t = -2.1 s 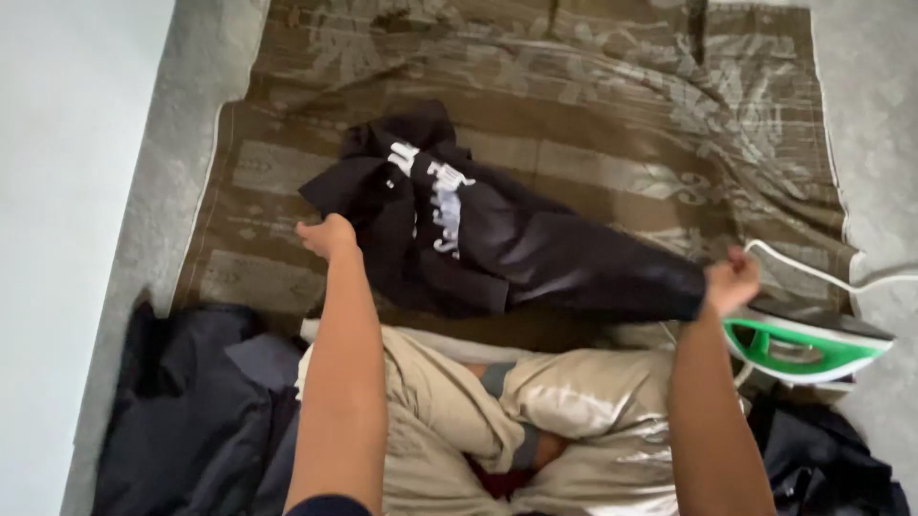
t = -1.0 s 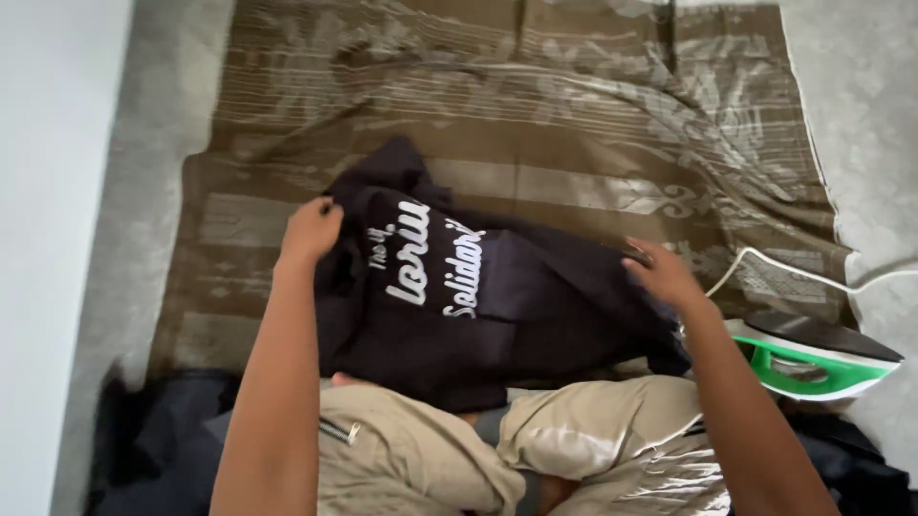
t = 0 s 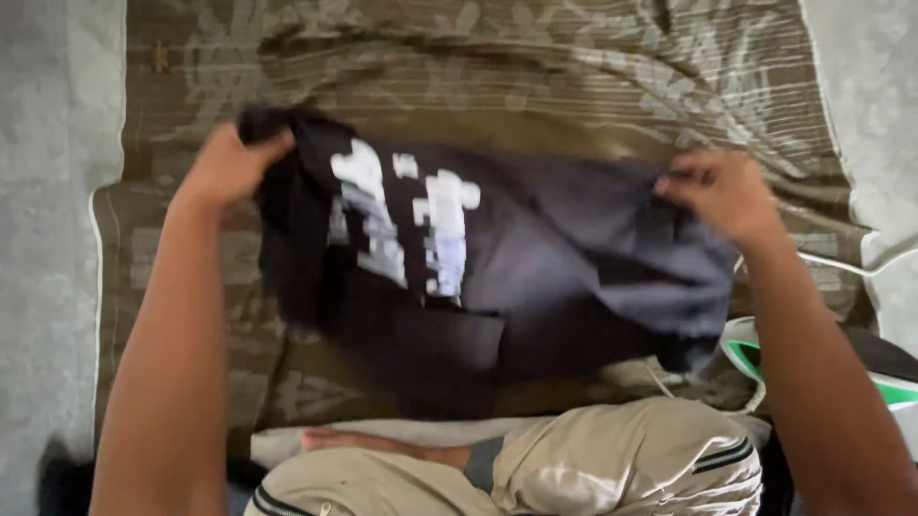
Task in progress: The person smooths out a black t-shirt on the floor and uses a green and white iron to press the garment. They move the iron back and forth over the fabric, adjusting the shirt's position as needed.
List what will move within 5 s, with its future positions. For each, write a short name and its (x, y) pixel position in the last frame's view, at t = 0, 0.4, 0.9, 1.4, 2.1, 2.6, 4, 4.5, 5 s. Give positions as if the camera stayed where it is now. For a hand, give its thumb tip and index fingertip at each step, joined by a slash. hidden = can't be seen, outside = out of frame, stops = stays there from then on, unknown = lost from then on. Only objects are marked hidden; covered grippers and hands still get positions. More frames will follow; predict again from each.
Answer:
black t-shirt with white lettering: (491, 251) (505, 181) (500, 186) (481, 198) (479, 209) (481, 230) (484, 221) stops
left hand: (293, 136)/(291, 142) (308, 156)/(270, 163) (312, 243)/(304, 236) (273, 247)/(271, 266) (281, 287)/(265, 291) (281, 334)/(270, 333) (411, 197)/(403, 180) (351, 89)/(366, 42) (373, 78)/(375, 47)
right hand: (661, 187)/(674, 172) (564, 255)/(573, 225) (470, 316)/(477, 304) (487, 388)/(478, 368) (663, 282)/(671, 283) (710, 296)/(713, 290) (617, 246)/(622, 229) (638, 121)/(641, 73) (636, 110)/(665, 123)

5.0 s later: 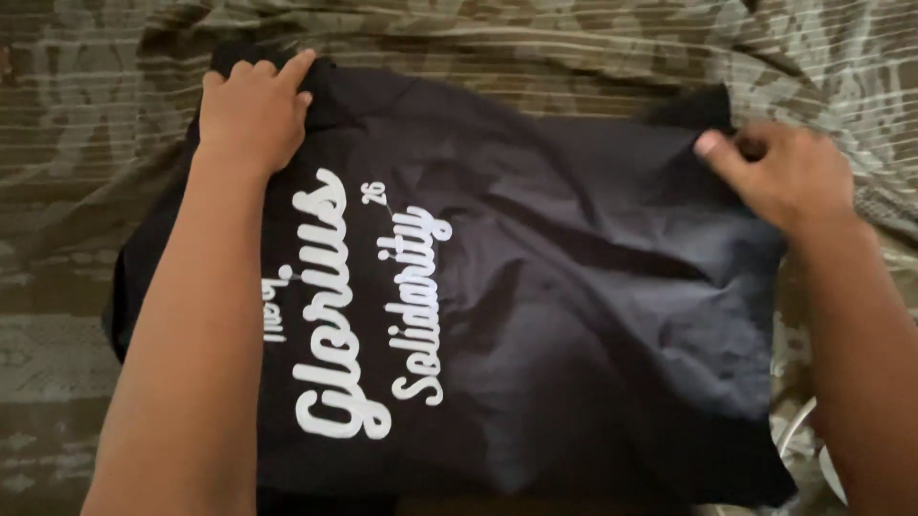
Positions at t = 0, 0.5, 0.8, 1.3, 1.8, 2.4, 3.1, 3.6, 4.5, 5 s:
black t-shirt with white lettering: (470, 301) (473, 279) (469, 270) (466, 275) (466, 275) (466, 275) (466, 275) (466, 275) (468, 246) (464, 279)
left hand: (304, 97)/(307, 50) (227, 6)/outside (190, 100)/(157, 140) (263, 175)/(214, 117) (389, 449)/(350, 395) (612, 318)/(601, 262) (607, 321)/(597, 269) (601, 320)/(588, 285) (262, 442)/(237, 427) outside
right hand: (701, 142)/(741, 157) (761, 86)/(819, 61) (742, 154)/(758, 176) (732, 220)/(768, 185) (655, 412)/(691, 358) (805, 184)/(830, 152) (647, 66)/(646, 44) (535, 207)/(544, 160) outside outside

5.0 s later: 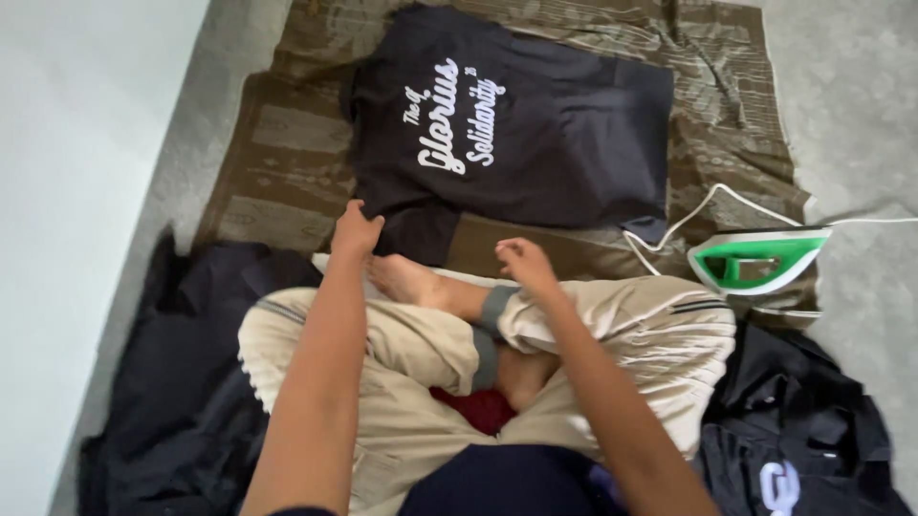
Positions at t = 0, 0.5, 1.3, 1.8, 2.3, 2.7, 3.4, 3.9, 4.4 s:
black t-shirt with white lettering: (514, 132) (513, 134) (513, 134) (513, 141) (514, 140) (517, 113) (513, 120) (519, 127) (513, 117)
left hand: (380, 218)/(359, 206) (371, 183)/(358, 175) (369, 147)/(349, 133) (387, 60)/(364, 55) (389, 33)/(375, 33) (402, 60)/(380, 44) (365, 196)/(353, 195) (361, 218)/(357, 222) (364, 166)/(353, 164)
right hand: (498, 249)/(497, 247) (593, 190)/(596, 188) (607, 198)/(614, 194) (651, 142)/(679, 135) (686, 105)/(689, 118) (608, 133)/(631, 112) (477, 211)/(482, 206) (451, 229)/(457, 239) (463, 201)/(464, 201)

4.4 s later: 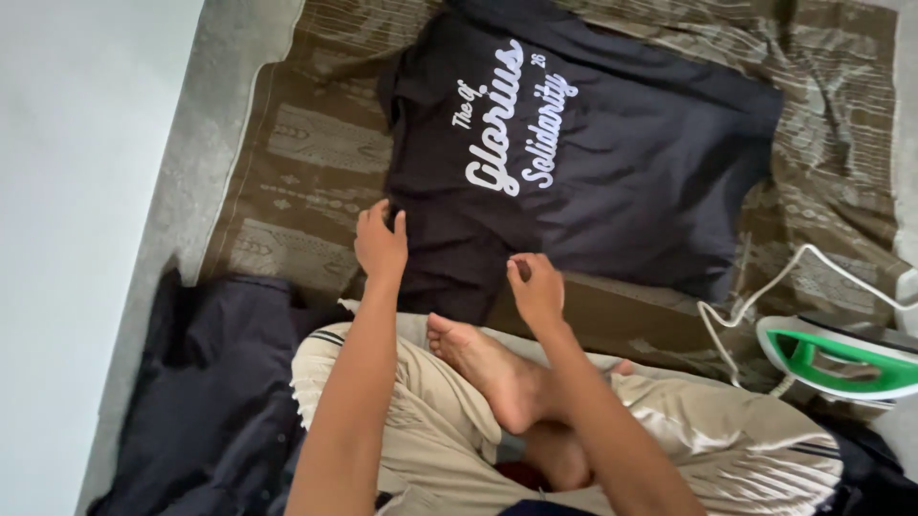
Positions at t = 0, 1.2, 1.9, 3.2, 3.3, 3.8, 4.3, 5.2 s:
green and white iron: (839, 363) (839, 363) (839, 363) (849, 299) (843, 270) (817, 269) (903, 279) (885, 267)
left hand: (399, 214)/(385, 208) (386, 191)/(387, 203) (503, 238)/(502, 212) (631, 310)/(638, 288) (631, 311)/(643, 288) (689, 293)/(689, 282) (715, 285)/(727, 287) (700, 299)/(714, 274)
right hand: (512, 264)/(513, 261) (477, 214)/(486, 187) (627, 276)/(659, 266) (844, 305)/(865, 300) (824, 272)/(855, 267) (815, 272)/(836, 283) (917, 288)/(912, 302) (889, 268)/(894, 291)

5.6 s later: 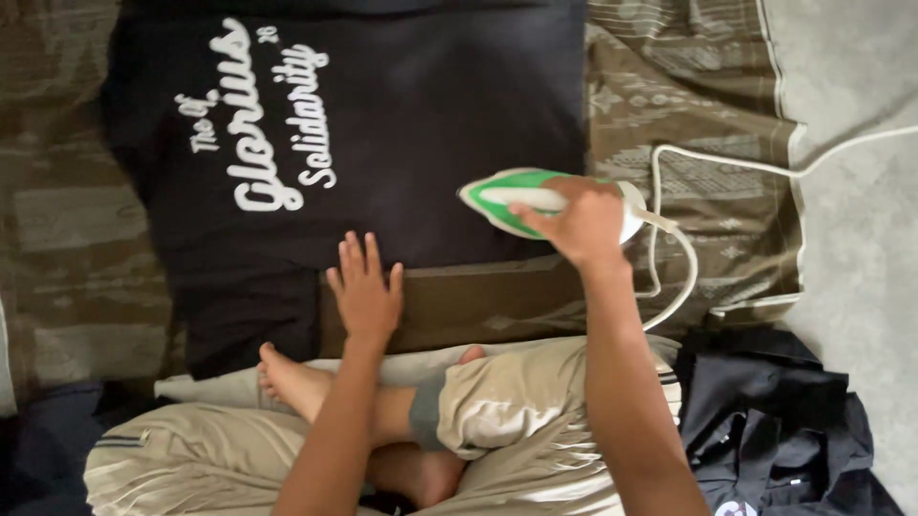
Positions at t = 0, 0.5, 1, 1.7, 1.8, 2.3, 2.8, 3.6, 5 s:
green and white iron: (545, 205) (506, 207) (475, 213) (493, 194) (492, 195) (465, 197) (435, 200) (466, 206) (480, 214)
right hand: (517, 208)/(542, 191) (492, 212)/(514, 196) (471, 235)/(484, 211) (475, 187)/(525, 178) (473, 195)/(516, 178) (444, 209)/(486, 188) (420, 212)/(468, 197) (450, 209)/(497, 196) (458, 227)/(505, 208)

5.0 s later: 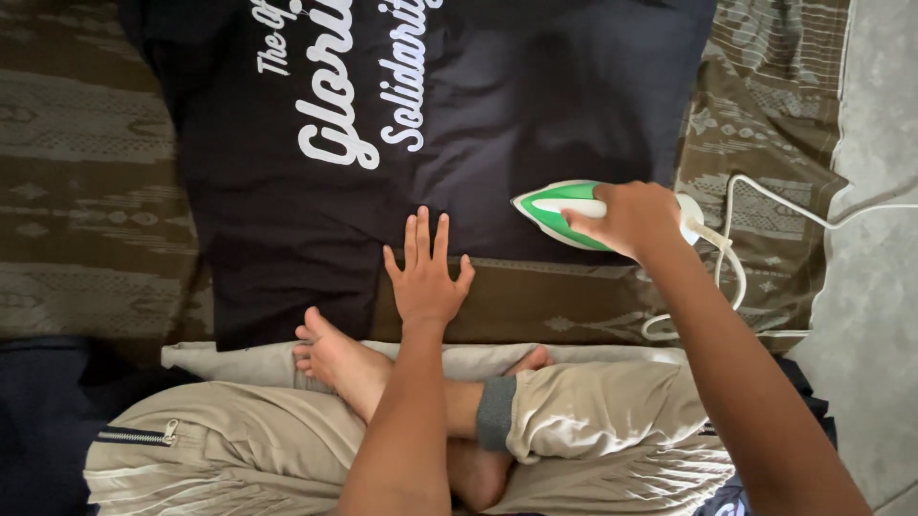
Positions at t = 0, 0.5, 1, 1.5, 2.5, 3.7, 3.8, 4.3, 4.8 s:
green and white iron: (600, 215) (576, 214) (539, 195) (514, 187) (633, 156) (600, 180) (602, 165) (593, 145) (566, 146)
right hand: (560, 221)/(599, 209) (540, 226)/(570, 200) (495, 205)/(531, 180) (467, 194)/(505, 173) (595, 145)/(632, 138) (561, 178)/(596, 160) (561, 160)/(598, 146) (551, 154)/(588, 132) (521, 150)/(561, 128)

